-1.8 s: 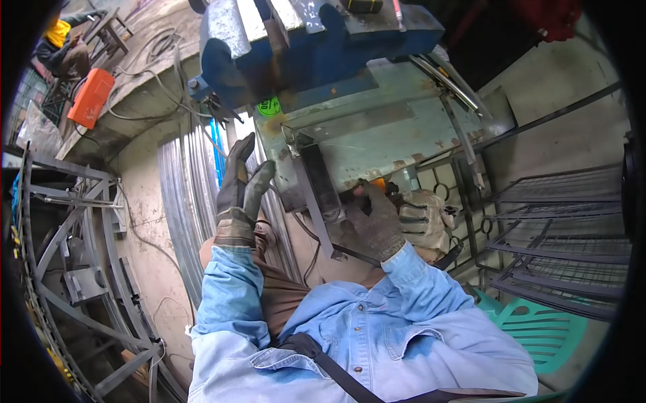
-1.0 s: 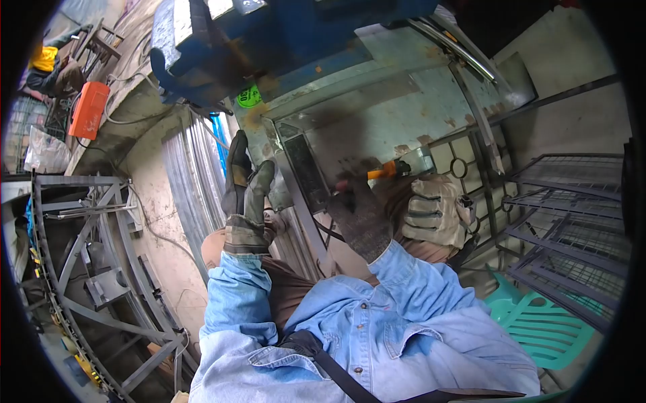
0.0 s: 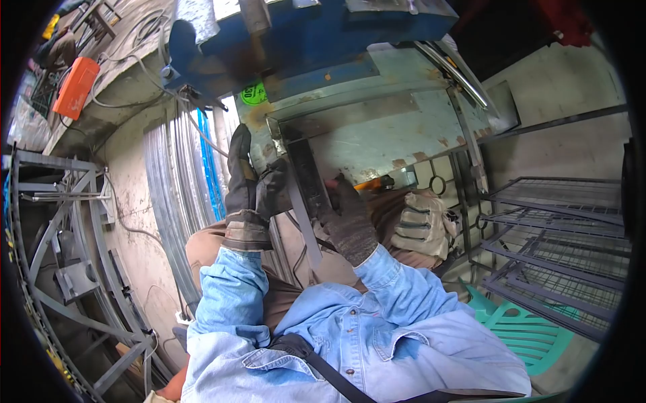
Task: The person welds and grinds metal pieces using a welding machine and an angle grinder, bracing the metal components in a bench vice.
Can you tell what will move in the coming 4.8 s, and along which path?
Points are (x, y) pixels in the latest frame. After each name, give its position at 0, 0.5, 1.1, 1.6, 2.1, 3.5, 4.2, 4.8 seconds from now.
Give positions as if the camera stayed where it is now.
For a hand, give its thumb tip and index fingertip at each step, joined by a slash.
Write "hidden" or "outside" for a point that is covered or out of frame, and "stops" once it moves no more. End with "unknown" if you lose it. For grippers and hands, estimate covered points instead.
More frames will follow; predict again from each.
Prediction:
right hand: (315, 202)/(322, 185) (321, 204)/(334, 194) (322, 225)/(318, 214) (316, 221)/(312, 211) (319, 222)/(312, 211) stops

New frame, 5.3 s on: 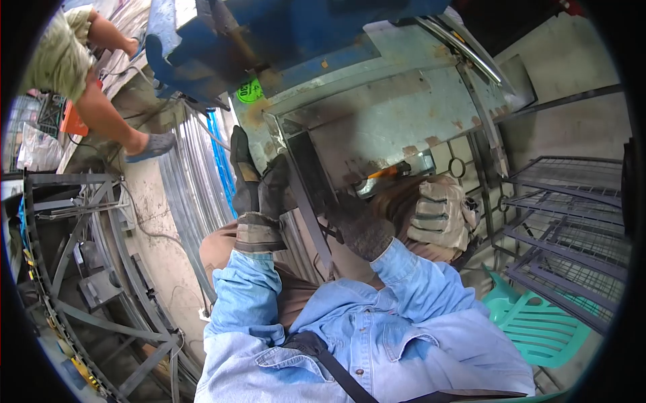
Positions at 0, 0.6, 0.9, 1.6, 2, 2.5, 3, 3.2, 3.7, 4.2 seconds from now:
metal try square with dark handle: (311, 170) (308, 170) (309, 169) (325, 171) stops
left hand: (280, 167)/(243, 135) (288, 162)/(251, 134) (276, 159)/(232, 133) (260, 152)/(232, 110) (263, 141)/(245, 104) (265, 140)/(252, 105) (266, 141)/(256, 108) (265, 139)/(258, 109) stops
right hand: (331, 221)/(317, 203) (322, 217)/(316, 208) (325, 221)/(318, 209) (340, 223)/(338, 220) (339, 225)/(331, 218) (334, 226)/(332, 219) (345, 234)/(331, 215) (346, 229)/(330, 210) (336, 227)/(336, 220) (341, 233)/(333, 218)

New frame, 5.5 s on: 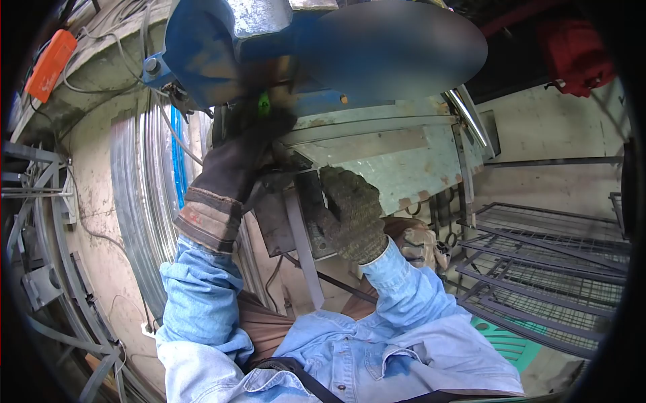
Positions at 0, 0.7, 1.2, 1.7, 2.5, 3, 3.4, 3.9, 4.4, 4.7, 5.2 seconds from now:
metal try square with dark handle: (314, 209) (306, 204) (306, 204) (300, 197) (304, 194) (303, 188) (307, 192) (316, 214) stops
left hand: (279, 165)/(281, 122) (273, 168)/(280, 121) (300, 172)/(305, 124) (283, 166)/(290, 121) (286, 163)/(298, 122) (286, 167)/(295, 121) (276, 163)/(292, 124) (293, 172)/(295, 125) (249, 189)/(232, 131) (255, 239)/(230, 186) (262, 242)/(246, 201)
right hand: (316, 207)/(325, 172) (314, 196)/(327, 172) (318, 187)/(329, 183) (307, 191)/(326, 182) (307, 186)/(325, 175) (306, 187)/(325, 168) (309, 181)/(322, 170) (395, 262)/(407, 236) (423, 302)/(427, 286) (424, 288)/(424, 279) (423, 296)/(431, 292)

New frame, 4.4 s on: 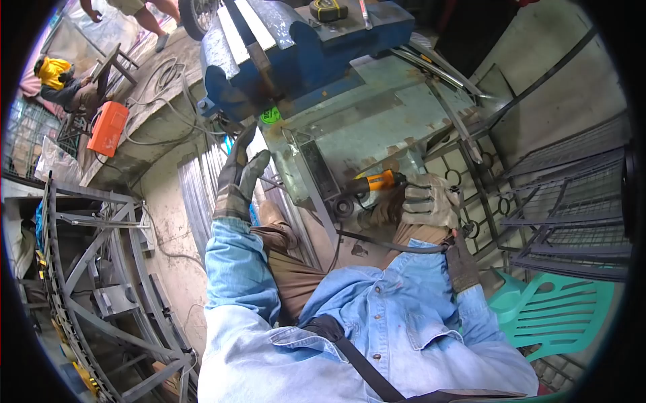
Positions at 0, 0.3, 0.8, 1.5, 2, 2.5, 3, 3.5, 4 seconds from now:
welding electrode holder with rod: hidden hidden (460, 241) (483, 229) (441, 189) (407, 142) (380, 153) (367, 142) (370, 143)
left hand: (266, 155)/(252, 128) (274, 185)/(255, 155) (281, 189)/(265, 162) (284, 193)/(268, 165) (285, 192)/(273, 166) (290, 175)/(280, 151) (302, 177)/(288, 150) stops
right hand: (450, 247)/(454, 232) (450, 233)/(451, 227) (449, 240)/(458, 236) (446, 255)/(459, 245) (418, 234)/(423, 203) (395, 183)/(401, 156) (387, 186)/(385, 152) (368, 172)/(374, 140) (368, 169)/(379, 145)

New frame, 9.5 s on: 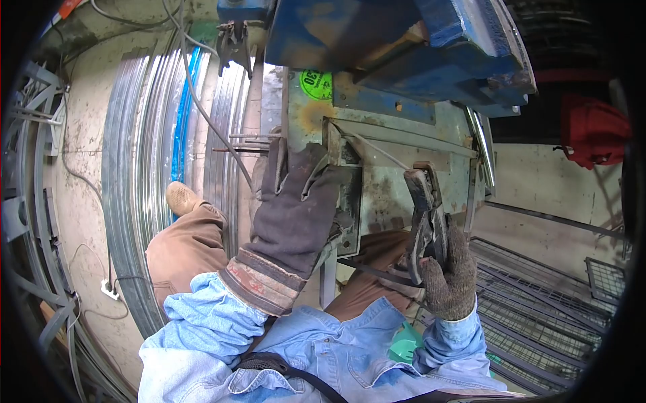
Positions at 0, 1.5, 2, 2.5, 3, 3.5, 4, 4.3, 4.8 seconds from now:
welding electrode holder with rod: (428, 218) (429, 217) (428, 216) (439, 215) (434, 213) (435, 212) (479, 191) (471, 205) (459, 234)
right hand: (422, 259)/(443, 217) (425, 262)/(447, 216) (427, 264)/(446, 217) (432, 260)/(452, 216) (430, 261)/(452, 216) (436, 260)/(456, 214) (493, 252)/(515, 184) (471, 260)/(494, 198) (450, 275)/(473, 230)

